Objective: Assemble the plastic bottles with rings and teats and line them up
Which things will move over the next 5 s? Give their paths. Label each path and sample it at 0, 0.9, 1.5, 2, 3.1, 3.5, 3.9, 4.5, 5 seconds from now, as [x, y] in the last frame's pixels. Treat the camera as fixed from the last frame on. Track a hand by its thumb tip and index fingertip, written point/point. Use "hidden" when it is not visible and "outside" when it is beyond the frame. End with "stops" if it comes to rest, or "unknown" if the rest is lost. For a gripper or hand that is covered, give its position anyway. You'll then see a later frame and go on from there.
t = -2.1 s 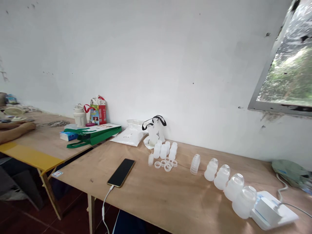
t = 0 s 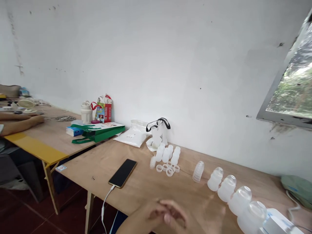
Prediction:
frosted plastic bottle: [175, 158] [174, 158] [174, 153] [165, 194] [165, 192] [171, 190] [172, 188] stops
frosted plastic bottle: [177, 151] [177, 151] [177, 151] [169, 184] [167, 180] [175, 179] [176, 177] stops
left hand: [168, 216]/[172, 218] [157, 171]/[158, 167] [156, 172]/[158, 168] [156, 171]/[158, 168] [154, 163]/[159, 160] [154, 162]/[158, 162] [153, 162]/[157, 158] [153, 161]/[156, 157] [152, 160]/[155, 155]
right hand: [162, 220]/[157, 208] [178, 159]/[175, 153] [177, 155]/[177, 153] [168, 196]/[169, 195] [165, 188]/[169, 187] [173, 188]/[177, 187] [174, 184]/[177, 184] stops

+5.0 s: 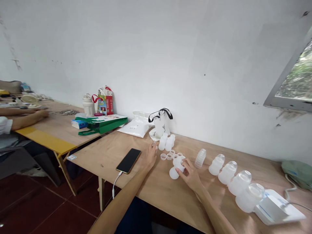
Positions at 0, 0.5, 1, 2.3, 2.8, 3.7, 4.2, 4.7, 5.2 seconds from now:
left hand: [155, 149]/[158, 144] [156, 149]/[159, 144] [165, 166]/[168, 164] [167, 173]/[167, 173] [162, 174]/[165, 175] [166, 157]/[170, 155] [164, 159]/[164, 163] unknown
right hand: [178, 168]/[181, 171] [178, 168]/[181, 170] [177, 169]/[180, 171] [180, 168]/[178, 159] [182, 166]/[179, 158] [188, 161]/[181, 157] [189, 160]/[182, 157] [193, 160]/[192, 156] [199, 155]/[203, 149]

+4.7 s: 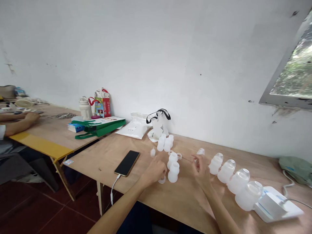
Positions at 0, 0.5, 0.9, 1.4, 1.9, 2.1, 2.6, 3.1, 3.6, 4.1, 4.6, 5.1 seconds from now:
clear dome cap: [201, 153] [201, 155] [187, 159] [184, 161] [185, 161] [185, 161] [186, 180] [183, 184] [181, 181] stops
clear dome cap: hidden hidden [186, 161] [183, 164] [184, 164] [182, 169] stops
right hand: [192, 160]/[190, 156] [198, 155]/[201, 149] [186, 162]/[190, 154] [182, 166]/[184, 158] [182, 164]/[186, 157] [182, 164]/[186, 157] [184, 181]/[184, 174] [182, 181]/[184, 191] [179, 188]/[181, 197] [172, 192]/[173, 202] stops

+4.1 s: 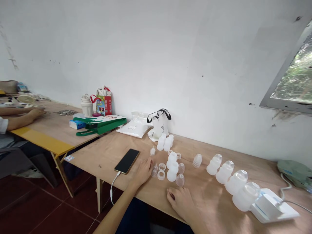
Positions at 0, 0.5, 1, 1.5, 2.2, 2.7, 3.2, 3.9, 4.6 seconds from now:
white screw ring: [161, 175] [161, 175] [161, 175] [161, 175] [161, 175] [162, 175] [160, 175] [166, 171] [168, 174]
clear silicone teat: [154, 174] [154, 174] [154, 174] [154, 174] [154, 174] hidden hidden [167, 181] [173, 181]
left hand: [150, 165]/[153, 166] [151, 166]/[154, 169] [151, 166]/[154, 169] [150, 166]/[153, 166] [158, 180]/[158, 170] [157, 176]/[163, 171] [159, 183]/[159, 179] [173, 177]/[168, 180] [169, 169]/[169, 177]
right hand: [170, 191]/[171, 201] [169, 189]/[170, 199] [169, 189]/[170, 198] [169, 189]/[170, 198] [168, 189]/[170, 198] [169, 189]/[170, 199] [169, 189]/[170, 199] [167, 188]/[167, 189] [175, 184]/[172, 183]

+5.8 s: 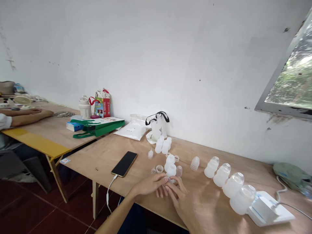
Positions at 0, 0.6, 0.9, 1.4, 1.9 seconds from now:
white screw ring: [169, 181] [168, 186] [169, 187] [171, 186] [172, 186]
clear silicone teat: [172, 182] [169, 188] [170, 188] [172, 187] [173, 188]
left hand: [171, 178]/[169, 186] [172, 190]/[171, 190] [169, 194]/[175, 191] [170, 191]/[178, 188] [171, 192]/[176, 189]
right hand: [169, 188]/[163, 185] [169, 186]/[167, 184] [168, 188]/[167, 185] [171, 185]/[167, 183] [171, 187]/[169, 186]

